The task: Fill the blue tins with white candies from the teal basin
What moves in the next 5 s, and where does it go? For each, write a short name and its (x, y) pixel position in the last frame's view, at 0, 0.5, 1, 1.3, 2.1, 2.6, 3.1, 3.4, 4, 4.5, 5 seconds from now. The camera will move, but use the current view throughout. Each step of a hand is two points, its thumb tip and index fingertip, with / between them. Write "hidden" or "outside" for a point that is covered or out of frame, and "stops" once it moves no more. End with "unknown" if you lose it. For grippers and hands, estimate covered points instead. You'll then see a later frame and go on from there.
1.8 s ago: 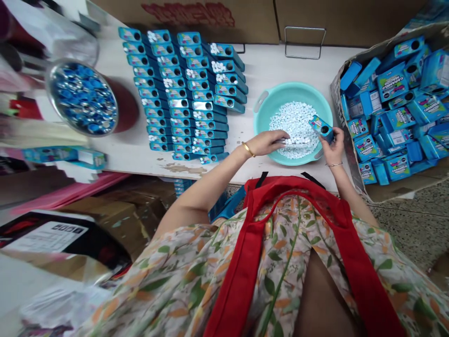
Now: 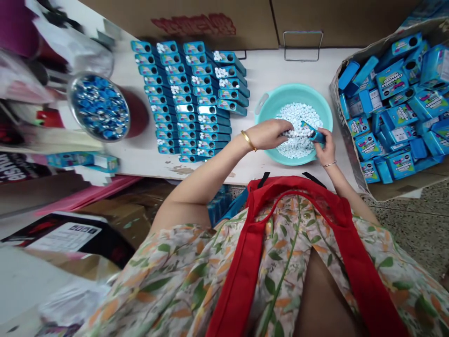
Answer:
narrow metal scoop: (296, 133) (299, 136) (300, 130) (301, 148) (302, 136) (294, 118) (302, 151) (298, 145) (301, 135) (284, 124) (289, 147)
blue candy tin: (314, 134) (308, 135) (317, 127) (321, 124) (309, 136) (318, 124) (320, 123) (320, 123) (306, 136) (309, 129) hidden
left hand: (285, 139)/(291, 135) (290, 135)/(294, 138) (290, 135)/(297, 134) (293, 153)/(301, 150) (293, 136)/(297, 135) (283, 122)/(289, 120) (294, 156)/(300, 153) (289, 150)/(293, 144) (290, 137)/(293, 139) (274, 132)/(279, 127) (284, 151)/(286, 147)
right hand: (313, 141)/(317, 131) (309, 143)/(311, 134) (317, 139)/(324, 129) (320, 137)/(330, 126) (307, 143)/(309, 133) (318, 138)/(324, 127) (319, 136)/(329, 125) (319, 135)/(328, 124) (306, 143)/(307, 133) (309, 142)/(316, 130) unknown

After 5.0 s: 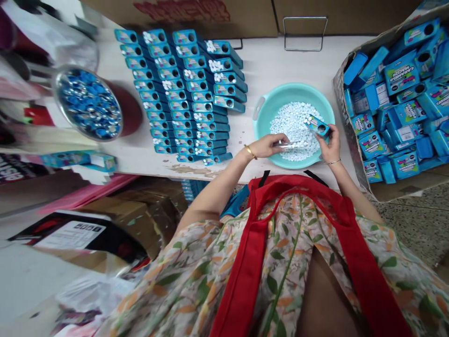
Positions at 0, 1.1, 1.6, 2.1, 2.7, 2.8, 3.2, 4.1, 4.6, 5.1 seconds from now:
narrow metal scoop: (290, 145) (285, 122) (227, 107) (259, 119) (271, 123) (270, 112) (270, 111) (294, 132) (298, 134) (292, 126)
blue candy tin: hidden (286, 135) (230, 118) (229, 110) stops
blue candy tin: (374, 64) (374, 64) (374, 64) (383, 74) (335, 132) (339, 129) (334, 134) (334, 132) (338, 127) (308, 127)
teal plastic basin: (294, 125) (294, 125) (294, 125) (294, 125) (302, 127) (302, 122) (294, 122) stops
left hand: (285, 150)/(287, 145) (286, 144)/(278, 130) (234, 123)/(223, 116) (256, 127)/(250, 122) (277, 134)/(269, 134) (272, 132)/(264, 131) (268, 124)/(266, 114) (290, 139)/(299, 132) (287, 137)/(298, 130) (278, 125)/(287, 122)

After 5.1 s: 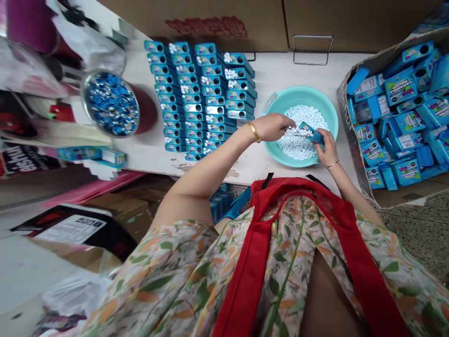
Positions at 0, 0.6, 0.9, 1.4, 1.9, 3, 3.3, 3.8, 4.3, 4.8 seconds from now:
narrow metal scoop: (296, 132) (300, 120) (303, 127) (302, 151) (303, 136) (305, 154) (300, 143) (309, 141) (303, 137) (300, 148)
blue candy tin: (311, 133) (315, 134) (323, 128) (330, 127) (313, 137) (327, 127) (321, 135) (313, 141) (321, 133) (321, 134)
left hand: (283, 131)/(291, 128) (287, 123)/(292, 120) (291, 133)/(296, 132) (299, 157)/(301, 152) (293, 138)/(298, 137) (301, 159)/(305, 155) (291, 149)/(295, 143) (301, 142)/(302, 143) (293, 142)/(299, 141) (293, 154)/(297, 148)
right hand: (313, 143)/(313, 131) (316, 143)/(317, 132) (321, 140)/(329, 127) (325, 140)/(336, 124) (316, 145)/(316, 134) (325, 140)/(336, 127) (321, 144)/(325, 132) (313, 148)/(313, 138) (322, 144)/(327, 132) (321, 143)/(326, 131)

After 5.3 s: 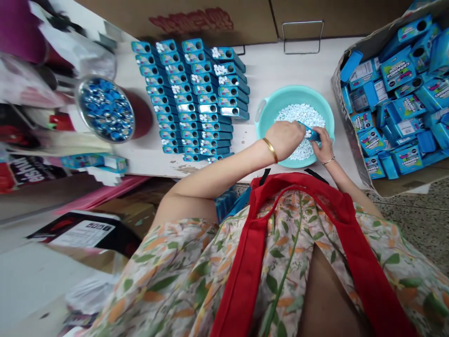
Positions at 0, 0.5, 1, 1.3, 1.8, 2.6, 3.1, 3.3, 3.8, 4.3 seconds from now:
narrow metal scoop: (304, 133) (295, 126) (291, 149) (289, 134) (292, 136) (246, 112) (237, 111) (247, 116) (294, 118) (306, 159)
blue candy tin: (309, 132) (318, 124) (317, 125) (305, 131) (298, 136) (247, 122) (236, 118) (232, 120) stops
blue candy tin: hidden hidden hidden hidden hidden hidden hidden (409, 111) (428, 101) (393, 125)
left hand: (295, 134)/(298, 134) (285, 133)/(289, 131) (295, 153)/(294, 150) (283, 135)/(288, 135) (276, 133)/(288, 133) (248, 130)/(244, 126) (239, 125)/(233, 113) (250, 127)/(246, 117) (287, 128)/(291, 123) (303, 161)/(308, 156)
right hand: (311, 140)/(310, 129) (317, 136)/(320, 125) (311, 137)/(314, 125) (306, 143)/(305, 129) (300, 146)/(298, 134) (307, 141)/(309, 133) (318, 148)/(319, 142) (381, 122)/(385, 121) (426, 101)/outside (396, 131)/(399, 126)

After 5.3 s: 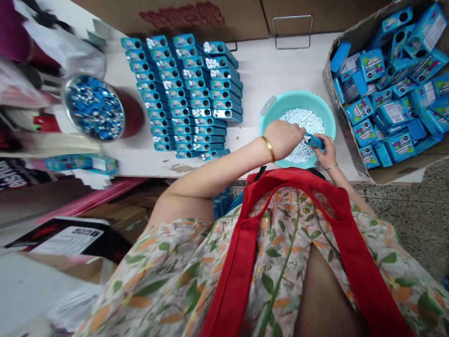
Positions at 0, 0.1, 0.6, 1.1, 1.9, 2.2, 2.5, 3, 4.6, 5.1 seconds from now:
narrow metal scoop: (305, 138) (307, 139) (298, 124) (300, 143) (295, 132) (301, 132) (291, 126) (296, 119) (285, 130) (291, 121)
blue candy tin: (314, 141) (315, 142) (322, 127) (318, 116) (308, 130) (308, 132) (315, 128) (320, 120) (310, 129) (314, 127)
left hand: (299, 137)/(298, 138) (302, 138)/(300, 141) (286, 130)/(292, 126) (292, 152)/(301, 147) (282, 135)/(290, 132) (287, 134)/(294, 132) (278, 132)/(286, 126) (288, 130)/(292, 123) (278, 135)/(283, 131) (278, 128)/(286, 124)
right hand: (312, 147)/(313, 137) (311, 147)/(313, 137) (322, 137)/(328, 128) (316, 126)/(322, 116) (312, 138)/(313, 128) (312, 140)/(312, 130) (317, 137)/(319, 127) (317, 134)/(324, 125) (307, 139)/(313, 129) (307, 138)/(315, 129)

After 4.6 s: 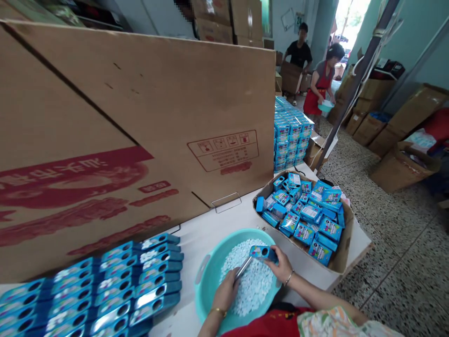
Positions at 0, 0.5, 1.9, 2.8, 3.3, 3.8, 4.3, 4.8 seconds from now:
narrow metal scoop: (243, 268) (246, 253) (253, 267) (265, 284) (247, 268) (250, 267) (263, 275) (258, 280)
blue candy tin: (263, 254) (266, 250) (266, 261) (272, 239) (266, 252) (264, 258) (270, 242) (269, 244)
left hand: (237, 280)/(242, 270) (235, 272)/(243, 260) (241, 280)/(247, 276) (261, 297)/(266, 287) (237, 286)/(244, 273) (235, 279)/(240, 274) (256, 286)/(264, 278) (251, 297)/(253, 285)
right hand: (266, 265)/(267, 250) (266, 264)/(269, 250) (270, 267)/(265, 256) (273, 253)/(278, 236) (270, 259)/(270, 247) (269, 264)/(266, 253) (272, 253)/(276, 238) (271, 254)/(275, 239)

